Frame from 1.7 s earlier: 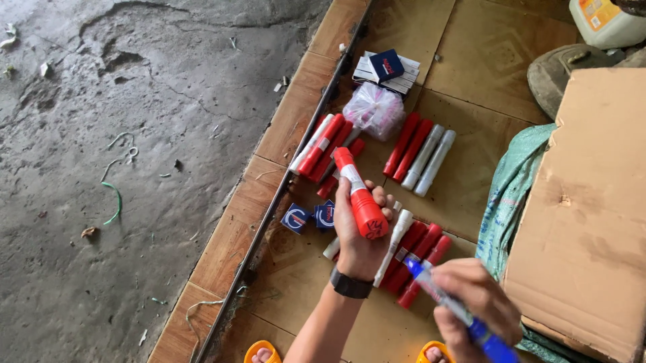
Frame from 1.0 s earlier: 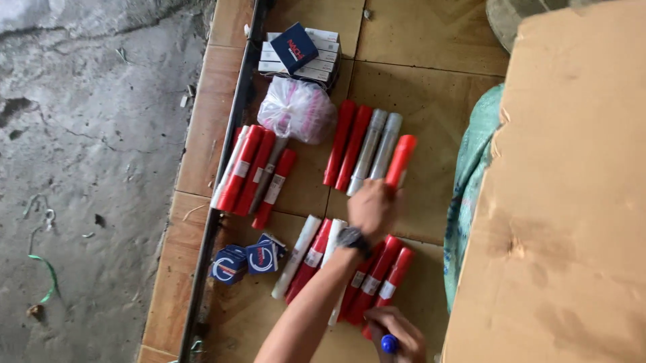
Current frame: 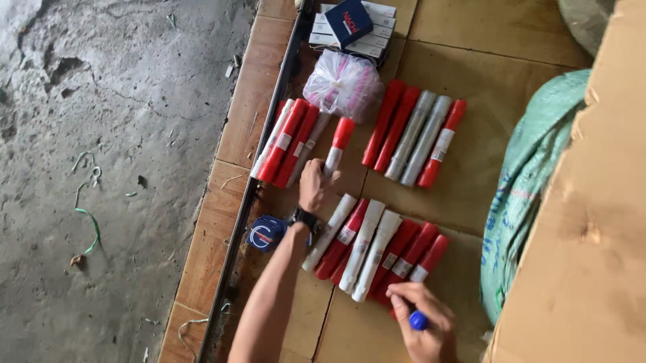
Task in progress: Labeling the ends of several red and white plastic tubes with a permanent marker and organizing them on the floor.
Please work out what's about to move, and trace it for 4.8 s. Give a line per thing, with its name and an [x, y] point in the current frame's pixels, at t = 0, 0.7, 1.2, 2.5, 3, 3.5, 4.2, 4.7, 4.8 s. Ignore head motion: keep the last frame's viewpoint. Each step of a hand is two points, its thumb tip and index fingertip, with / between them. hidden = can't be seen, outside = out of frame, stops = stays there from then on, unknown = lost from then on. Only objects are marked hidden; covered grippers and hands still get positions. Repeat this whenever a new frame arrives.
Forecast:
blue permanent marker: [415, 317] outside outside outside outside outside outside outside outside
red plastic tube: [335, 155] [368, 307] outside outside outside outside outside stops
left hand: [339, 173]/[327, 167] [394, 291]/[373, 244] [408, 345]/[404, 286] [409, 326]/[391, 326] [410, 331]/[388, 330] [408, 327]/[388, 324] [407, 323]/[386, 321] stops
right hand: [396, 293]/[395, 286] [425, 346]/[444, 312] outside/[378, 355] outside outside outside outside outside outside

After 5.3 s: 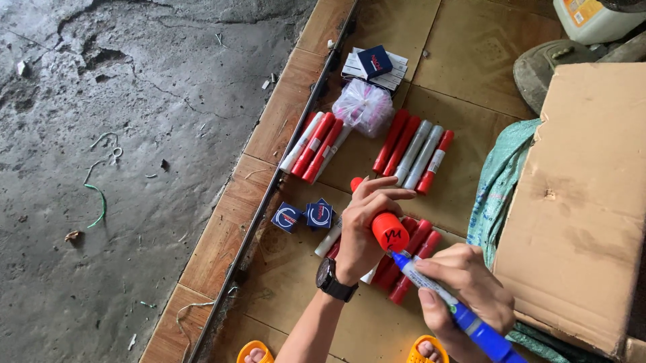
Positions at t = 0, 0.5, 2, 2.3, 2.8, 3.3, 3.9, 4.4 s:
blue permanent marker: [453, 307] [470, 304] [398, 301] [415, 273] [401, 281] [456, 274] [472, 309] [444, 311]
red plastic tube: [380, 215] [380, 215] [402, 138] [407, 149] stops
red plastic tube: [323, 150] [323, 150] [323, 150] [323, 150] [317, 157] [362, 181] [370, 226] [379, 242]
left hand: [412, 221]/[398, 218] [409, 221]/[397, 218] [403, 149]/[393, 138] [344, 154]/[341, 148] [313, 172]/[303, 172] [378, 202]/[377, 188] [382, 212]/[392, 215] [360, 208]/[384, 220]
right hand: [426, 284]/[428, 263] [439, 279]/[439, 259] [384, 304]/[383, 293] [399, 273]/[403, 262] [382, 269]/[383, 259] [427, 250]/[433, 240] [413, 283]/[459, 276] [387, 285]/[425, 279]

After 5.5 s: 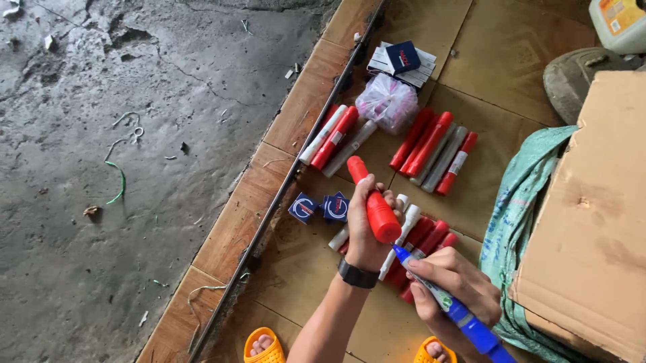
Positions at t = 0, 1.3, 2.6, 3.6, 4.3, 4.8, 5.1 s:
blue permanent marker: [452, 307] [450, 303] [425, 308] [397, 271] [423, 267] [551, 224] [557, 251]
red plastic tube: [374, 200] [372, 199] [395, 215] [401, 251] stops
translucent white plastic tube: [349, 148] [349, 148] [349, 148] [339, 144] [352, 147] [440, 198] [459, 227]
left hand: [370, 177]/[381, 187] [368, 176]/[378, 187] [388, 223]/[406, 222] [329, 163]/[326, 153] [358, 169]/[350, 167] [433, 228]/[432, 205] [432, 240]/[428, 212]
right hand: [416, 278]/[418, 261] [415, 271]/[417, 256] [405, 295]/[410, 281] [380, 268]/[382, 259] [401, 270]/[400, 259] [496, 209]/[541, 179] [480, 244]/[534, 209]

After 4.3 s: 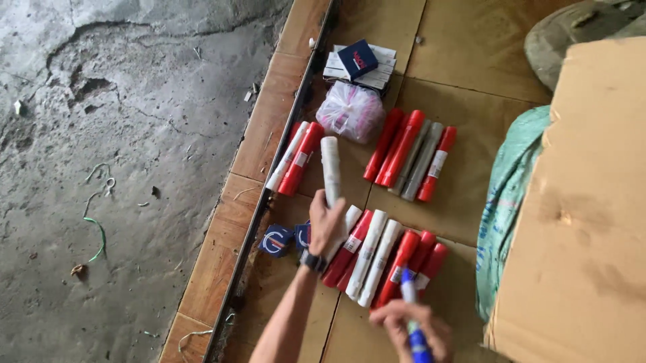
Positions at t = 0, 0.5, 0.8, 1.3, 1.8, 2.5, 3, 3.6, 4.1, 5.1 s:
blue permanent marker: [415, 318] [524, 331] outside outside outside outside outside outside outside outside
translucent white plastic tube: [331, 179] [402, 274] [411, 337] [392, 338] [351, 309] [359, 326] [358, 325] [357, 324] [356, 321] [361, 318]
left hand: [342, 200]/[334, 197] [406, 295]/[399, 271] [406, 309]/[395, 281] [390, 303]/[386, 251] [386, 264]/[364, 276] [396, 277]/[372, 284] [396, 277]/[372, 284] [393, 274]/[371, 284] [392, 274]/[370, 283] [389, 268]/[368, 278]
right hand: [391, 323]/[389, 310] [455, 305]/[504, 273] [435, 361]/[493, 324] [371, 350]/outside outside outside outside outside outside outside

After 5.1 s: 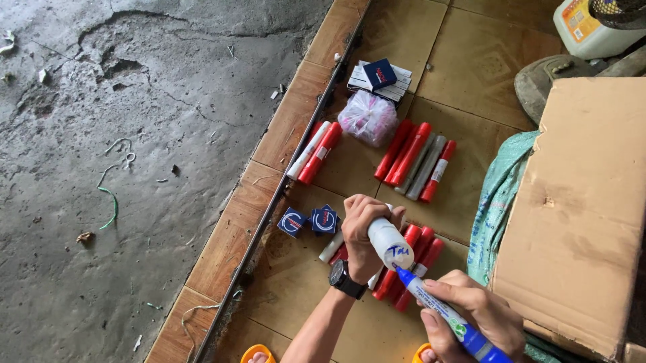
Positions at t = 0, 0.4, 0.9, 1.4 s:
blue permanent marker: [450, 317] [463, 320] [462, 319] [484, 295]
translucent white plastic tube: [386, 236] [385, 238] [384, 235] [379, 221]
right hand: [426, 308]/[431, 283] [440, 305]/[445, 281] [441, 304]/[441, 283] [480, 314]/[481, 284]

